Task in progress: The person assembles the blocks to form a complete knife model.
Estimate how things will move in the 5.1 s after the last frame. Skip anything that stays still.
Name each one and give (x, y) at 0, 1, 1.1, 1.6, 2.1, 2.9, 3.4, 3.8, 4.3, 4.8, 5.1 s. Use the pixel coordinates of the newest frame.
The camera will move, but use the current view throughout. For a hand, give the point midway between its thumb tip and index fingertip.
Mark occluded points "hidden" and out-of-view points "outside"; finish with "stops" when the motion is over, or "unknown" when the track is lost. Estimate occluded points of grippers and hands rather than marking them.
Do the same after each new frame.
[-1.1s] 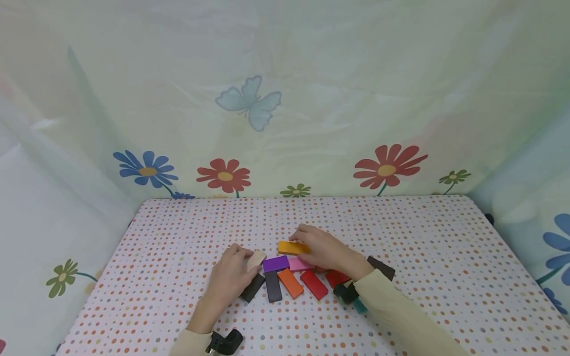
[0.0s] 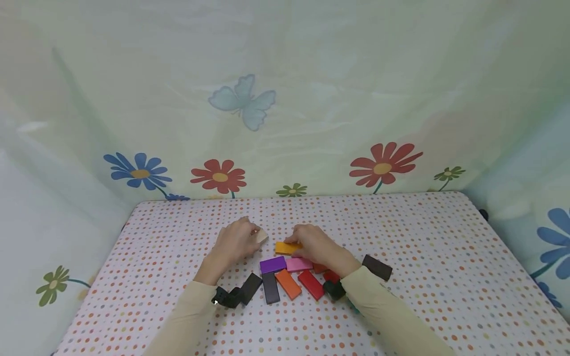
long yellow block: (292, 249) (293, 250) (292, 250) (293, 245) (291, 229) stops
right hand: (300, 251) (299, 250) (299, 250) (301, 247) (298, 230) (296, 231) (296, 232) (296, 232) (295, 232) (296, 231) (303, 247)

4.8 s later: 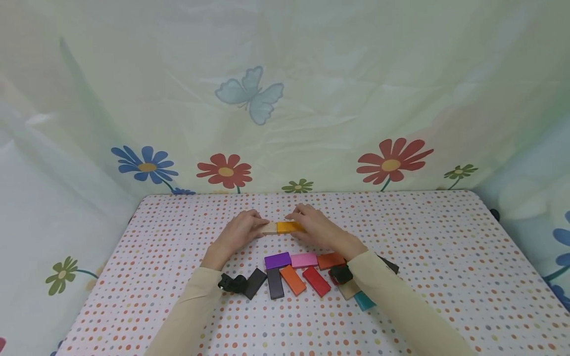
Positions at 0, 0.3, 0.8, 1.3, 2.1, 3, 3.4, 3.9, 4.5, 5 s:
pink block: (304, 260) (304, 260) (304, 260) (304, 260) (303, 259) (332, 224) (326, 225) stops
right hand: (301, 228) (308, 244) (314, 263) (310, 264) (310, 263) (337, 228) (332, 226) stops

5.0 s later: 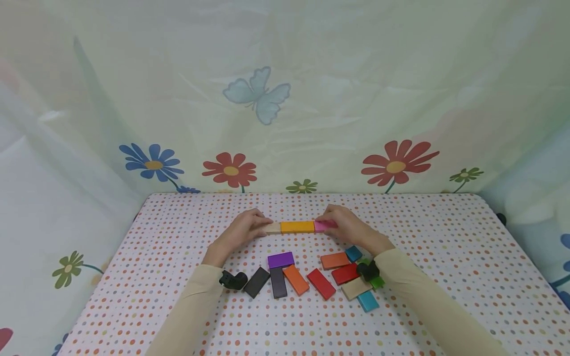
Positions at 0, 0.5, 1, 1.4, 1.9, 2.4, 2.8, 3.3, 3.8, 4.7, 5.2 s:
purple block: (281, 260) (281, 260) (281, 260) (281, 261) (280, 260) (286, 252) (327, 228) (354, 226) (349, 225) stops
right hand: (332, 227) (331, 227) (296, 250) (291, 262) (289, 263) (294, 256) (334, 233) (361, 229) (356, 228) stops

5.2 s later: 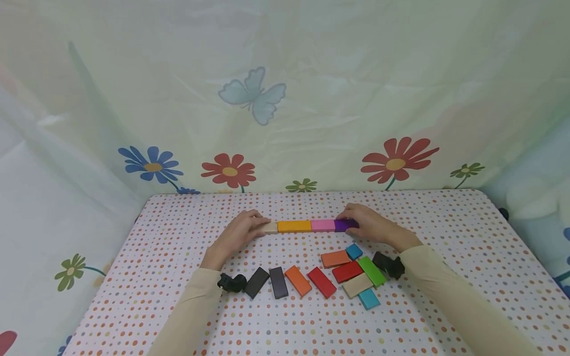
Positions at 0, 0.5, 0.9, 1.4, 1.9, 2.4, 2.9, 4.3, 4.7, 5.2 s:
orange block: (298, 281) (298, 281) (298, 281) (298, 281) (298, 280) (298, 278) (296, 277) (374, 225) stops
right hand: (353, 227) (354, 227) (345, 226) (309, 267) (302, 278) (304, 278) (303, 276) (380, 227) (376, 227) (375, 227)

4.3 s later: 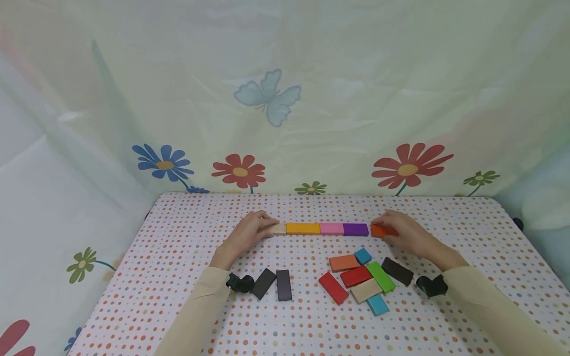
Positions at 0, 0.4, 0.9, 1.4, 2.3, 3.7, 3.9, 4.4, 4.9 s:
dark brown block: (397, 271) (397, 271) (397, 271) (397, 271) (397, 271) (364, 238) (347, 232) (335, 230) (334, 239)
right hand: (390, 232) (386, 232) (384, 232) (385, 228) (402, 266) (370, 239) (354, 234) (342, 233) (341, 241)

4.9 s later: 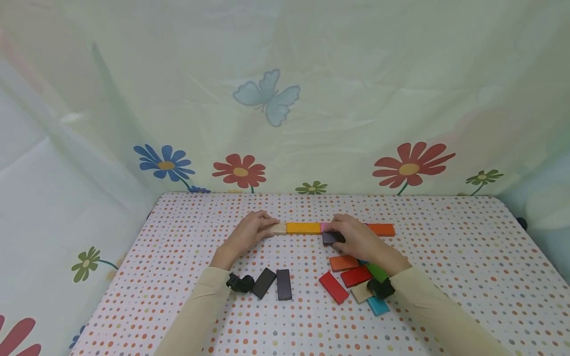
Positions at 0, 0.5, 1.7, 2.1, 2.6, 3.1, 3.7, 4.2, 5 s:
black block: (264, 283) (264, 283) (264, 283) (265, 282) (266, 284) (288, 253) (310, 236) stops
right hand: (341, 240) (342, 241) (289, 275) (276, 287) (275, 288) (297, 257) (318, 239) stops

